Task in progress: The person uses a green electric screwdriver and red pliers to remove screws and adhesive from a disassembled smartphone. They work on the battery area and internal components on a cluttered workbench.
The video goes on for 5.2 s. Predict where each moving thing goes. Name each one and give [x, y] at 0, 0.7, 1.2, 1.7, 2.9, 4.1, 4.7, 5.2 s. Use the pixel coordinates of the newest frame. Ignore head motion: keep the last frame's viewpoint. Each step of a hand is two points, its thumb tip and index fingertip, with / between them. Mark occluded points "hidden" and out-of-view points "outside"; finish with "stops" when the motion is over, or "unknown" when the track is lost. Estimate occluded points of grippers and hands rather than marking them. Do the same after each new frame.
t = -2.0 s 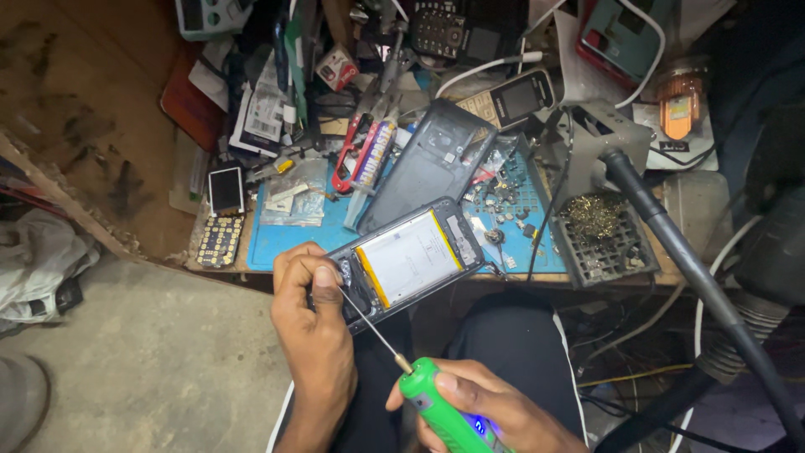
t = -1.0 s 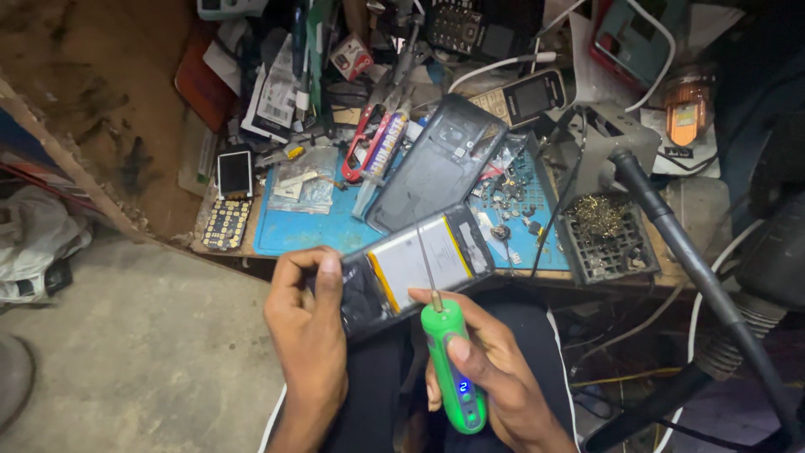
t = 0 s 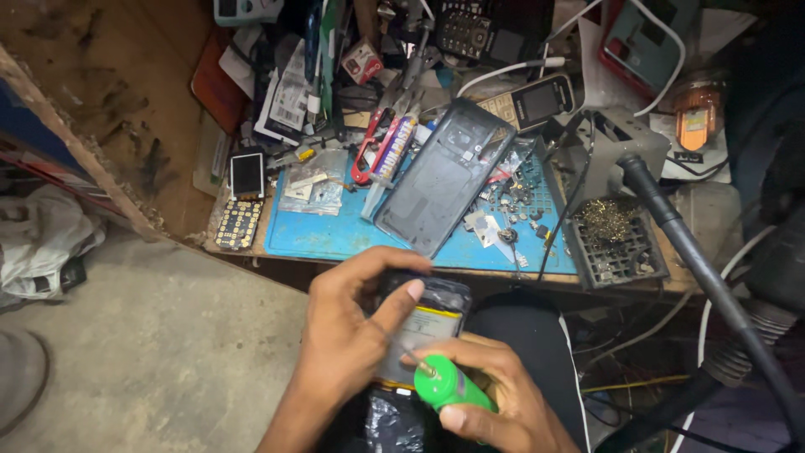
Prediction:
green electric screwdriver: [450, 389] [439, 359] [472, 363] [469, 366] [482, 384] [532, 359] [540, 358] [506, 356]
opened smartphone with exposed battery: [413, 352] [394, 319] [406, 312] [406, 312] [406, 312] [406, 312] [406, 312] [395, 311]
left hand: [419, 290]/[423, 266] [368, 258]/[360, 244] [390, 251]/[395, 227] [426, 235]/[442, 226] [323, 157]/[365, 172] [473, 345]/[478, 326] [491, 364]/[491, 315] [370, 286]/[331, 249]
right hand: [452, 425]/[417, 365] [434, 356]/[403, 312] [462, 359]/[451, 307] [466, 374]/[440, 319] [505, 385]/[439, 349] [553, 353]/[523, 297] [565, 352]/[540, 298] [521, 351]/[494, 300]

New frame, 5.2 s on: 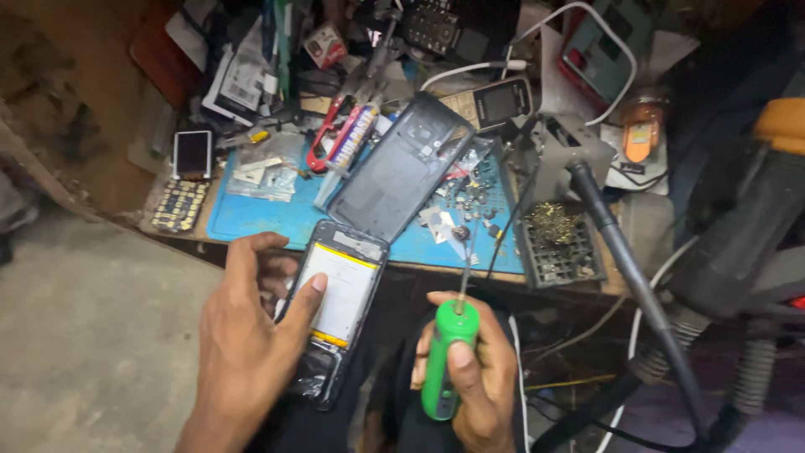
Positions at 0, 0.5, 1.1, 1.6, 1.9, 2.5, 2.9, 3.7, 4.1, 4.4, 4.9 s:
green electric screwdriver: [449, 355] [443, 379] [463, 366] [425, 384] [408, 390] [391, 388] [390, 389] [389, 388] [389, 387] [384, 390] [392, 386]
opened smartphone with exposed battery: [335, 310] [336, 357] [370, 322] [318, 236] [261, 178] [241, 179] [242, 180] [236, 180] [234, 180] [223, 180] [220, 181]
left hand: [316, 284]/[277, 244] [337, 337]/[358, 298] [292, 285]/[304, 258] [251, 230]/[374, 204] [170, 171]/[316, 149] [159, 168]/[298, 148] [163, 174]/[299, 151] [152, 177]/[294, 148] [153, 178]/[290, 149] [140, 180]/[272, 142] [128, 178]/[250, 113]
right hand: [462, 351]/[442, 300] [460, 383]/[418, 327] [500, 360]/[446, 306] [458, 371]/[390, 338] [414, 377]/[368, 346] [383, 380]/[358, 357] [383, 378]/[358, 354] [380, 376]/[356, 355] [380, 376]/[357, 355] [375, 384]/[356, 359] [383, 372]/[362, 351]

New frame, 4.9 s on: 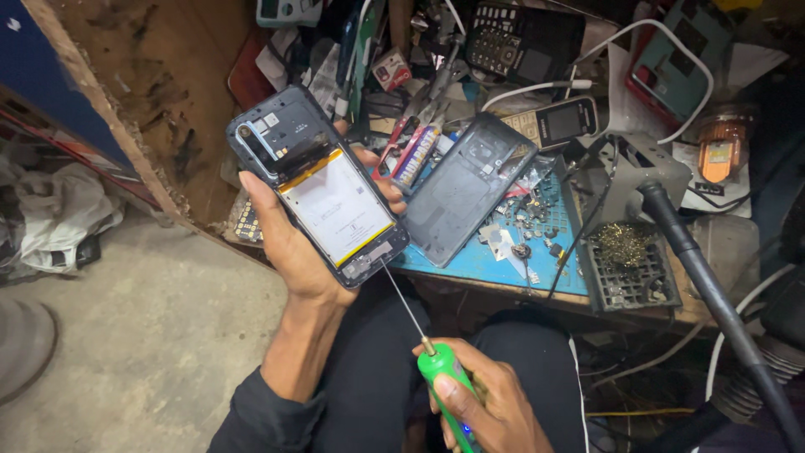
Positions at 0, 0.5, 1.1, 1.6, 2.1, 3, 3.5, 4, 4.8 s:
opened smartphone with exposed battery: [318, 186] [318, 188] [323, 190] [320, 188] [319, 187] [319, 190] [319, 189] [335, 192] [335, 192]
left hand: [235, 181]/[336, 125] [236, 181]/[336, 129] [242, 180]/[339, 134] [238, 178]/[338, 133] [237, 174]/[336, 134] [239, 177]/[331, 133] [235, 176]/[335, 130] [255, 180]/[357, 136] [257, 182]/[354, 133]

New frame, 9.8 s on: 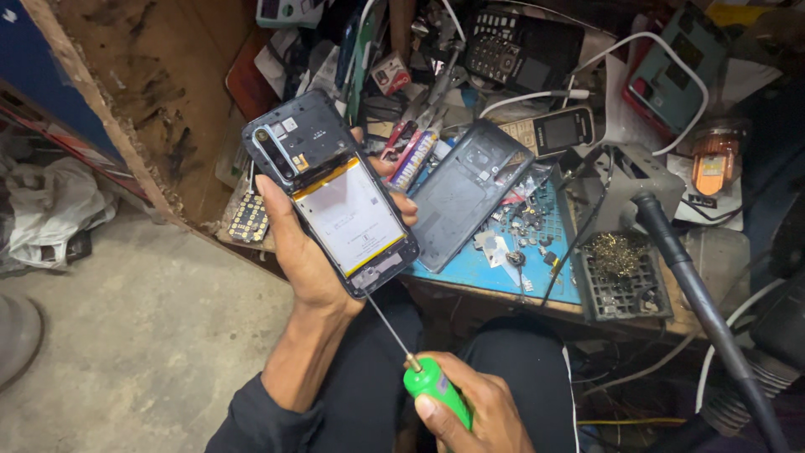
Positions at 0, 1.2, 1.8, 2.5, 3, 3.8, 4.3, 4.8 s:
green electric screwdriver: [436, 396] [437, 398] [436, 397] [436, 402] [442, 395] [442, 396] [443, 396] [452, 389]
opened smartphone with exposed battery: [331, 193] [320, 190] [312, 192] [307, 190] [312, 191] [310, 190] [310, 189] [319, 189]
left hand: [253, 183]/[351, 135] [240, 182]/[341, 146] [230, 187]/[324, 136] [226, 188]/[314, 138] [226, 186]/[321, 136] [228, 185]/[327, 127] [229, 185]/[327, 129] [238, 181]/[339, 138]
right hand: [425, 400]/[417, 367] [425, 404]/[415, 369] [422, 406]/[414, 372] [421, 409]/[413, 374] [428, 400]/[420, 367] [428, 403]/[420, 369] [428, 403]/[421, 369] [438, 388]/[428, 358]

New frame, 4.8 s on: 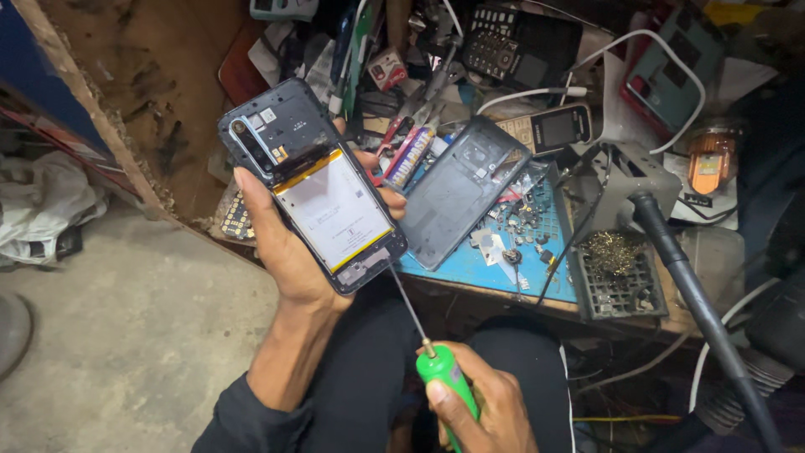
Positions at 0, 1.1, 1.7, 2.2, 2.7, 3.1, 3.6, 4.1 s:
green electric screwdriver: [447, 389] [446, 391] [447, 391] [455, 388] [458, 386] [468, 388] [475, 392] [464, 396]
opened smartphone with exposed battery: [313, 186] [318, 190] [310, 190] [314, 188] [322, 192] [415, 224] [431, 241] [459, 257]
left hand: [230, 177]/[334, 134] [230, 175]/[337, 137] [224, 178]/[324, 129] [228, 176]/[334, 134] [241, 176]/[344, 142] [367, 175]/[407, 175] [409, 206]/[421, 219] [450, 259]/[448, 279]
right hand: [432, 387]/[423, 357] [434, 386]/[425, 358] [432, 391]/[423, 361] [442, 380]/[428, 348] [450, 381]/[437, 347] [472, 390]/[446, 334] [488, 388]/[450, 338] [487, 393]/[431, 362]

